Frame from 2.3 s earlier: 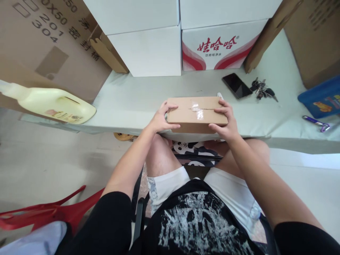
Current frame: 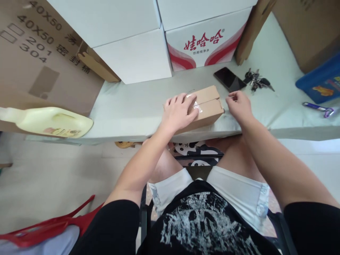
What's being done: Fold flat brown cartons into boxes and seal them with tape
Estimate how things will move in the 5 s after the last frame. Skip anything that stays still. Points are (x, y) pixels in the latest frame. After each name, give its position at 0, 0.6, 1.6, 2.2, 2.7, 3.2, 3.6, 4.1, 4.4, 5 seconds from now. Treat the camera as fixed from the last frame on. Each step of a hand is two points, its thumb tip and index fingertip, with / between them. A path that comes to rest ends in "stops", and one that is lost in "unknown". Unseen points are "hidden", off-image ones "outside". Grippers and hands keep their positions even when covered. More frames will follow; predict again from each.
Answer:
white utility knife: hidden (227, 87) (219, 81) (216, 89) (216, 90) (217, 89) (218, 88) (221, 87) (222, 87) (234, 106)
right hand: (225, 98)/(224, 96) (222, 90)/(226, 95) (201, 86)/(205, 92) (199, 85)/(202, 97) (199, 90)/(201, 97) (201, 90)/(201, 96) (203, 91)/(202, 96) (208, 90)/(203, 91) (207, 88)/(205, 90) (230, 112)/(230, 105)

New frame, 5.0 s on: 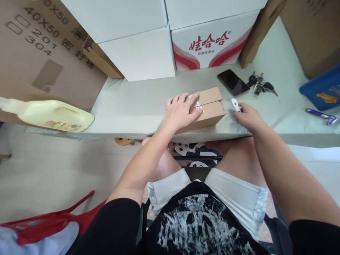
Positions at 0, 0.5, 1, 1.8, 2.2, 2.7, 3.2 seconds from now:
small brown cardboard box: (199, 110) (198, 109) (193, 112) (191, 118) (193, 124) (192, 125) (193, 128)
white utility knife: (237, 109) (229, 110) hidden hidden (231, 105) stops
left hand: (201, 109)/(198, 94) (187, 105)/(186, 93) (185, 98)/(186, 100) (165, 106)/(164, 108) (172, 113)/(177, 116) (179, 127)/(172, 123) (172, 124)/(167, 121)
right hand: (233, 114)/(233, 107) (228, 109)/(226, 105) (211, 108)/(207, 101) (210, 116)/(205, 112) (217, 137)/(210, 133) (208, 144)/(202, 128) (229, 132)/(213, 133)

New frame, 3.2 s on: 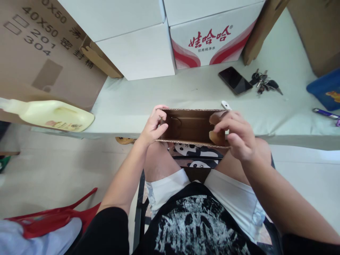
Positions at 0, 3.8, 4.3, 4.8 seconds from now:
small brown cardboard box: (192, 127) (87, 74) stops
flattened brown carton: hidden hidden (233, 104) outside

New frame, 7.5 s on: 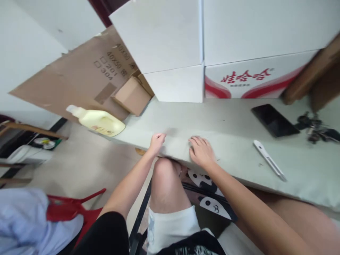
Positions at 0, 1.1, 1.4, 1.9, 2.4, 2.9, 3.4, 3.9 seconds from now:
small brown cardboard box: (132, 96) (133, 97) (135, 98) (159, 116) (216, 139) (215, 143) stops
left hand: (166, 134)/(161, 142) (126, 96)/(123, 101) (131, 104)/(127, 107) (147, 127)/(140, 130) (187, 148)/(179, 147) (195, 151)/(197, 138) (195, 144)/(190, 127) (193, 141)/(196, 133)
right hand: (191, 148)/(189, 140) (188, 149)/(187, 144) (188, 149)/(187, 144) (189, 151)/(188, 143) (248, 152)/(254, 131) (240, 154)/(234, 140) (237, 144)/(255, 121) (238, 145)/(235, 133)

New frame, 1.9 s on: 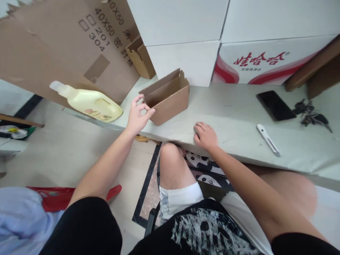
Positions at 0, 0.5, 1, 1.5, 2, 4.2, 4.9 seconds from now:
small brown cardboard box: (167, 98) (232, 120) (228, 124) (227, 122) (224, 124) (226, 128) (228, 125)
left hand: (156, 110)/(148, 113) (212, 128)/(197, 128) (216, 131)/(214, 119) (213, 125)/(203, 110) (210, 123)/(208, 116) (197, 114)/(196, 120) (226, 129)/(230, 115)
right hand: (196, 134)/(193, 127) (264, 130)/(272, 112) (255, 133)/(249, 121) (248, 126)/(270, 103) (250, 126)/(247, 115) (259, 117)/(254, 113) (246, 111)/(245, 109)

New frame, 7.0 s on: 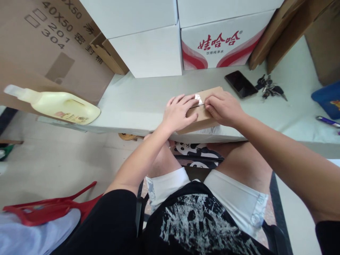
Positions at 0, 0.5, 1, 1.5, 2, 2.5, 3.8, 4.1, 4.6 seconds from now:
white utility knife: hidden hidden hidden (238, 118) (280, 94) (230, 83) (241, 88) (230, 91) (226, 92)
left hand: (196, 113)/(198, 102) (196, 112)/(198, 102) (197, 115)/(199, 103) (198, 125)/(206, 110) (195, 132)/(206, 115) (195, 132)/(205, 116) (200, 131)/(208, 108) (200, 131)/(208, 109) (200, 131)/(210, 108)
right hand: (206, 106)/(204, 108) (205, 108)/(202, 112) (211, 125)/(205, 123) (238, 122)/(241, 118) (255, 103)/(263, 105) (206, 95)/(210, 97) (215, 91)/(220, 99) (207, 100)/(211, 102) (205, 102)/(209, 103)

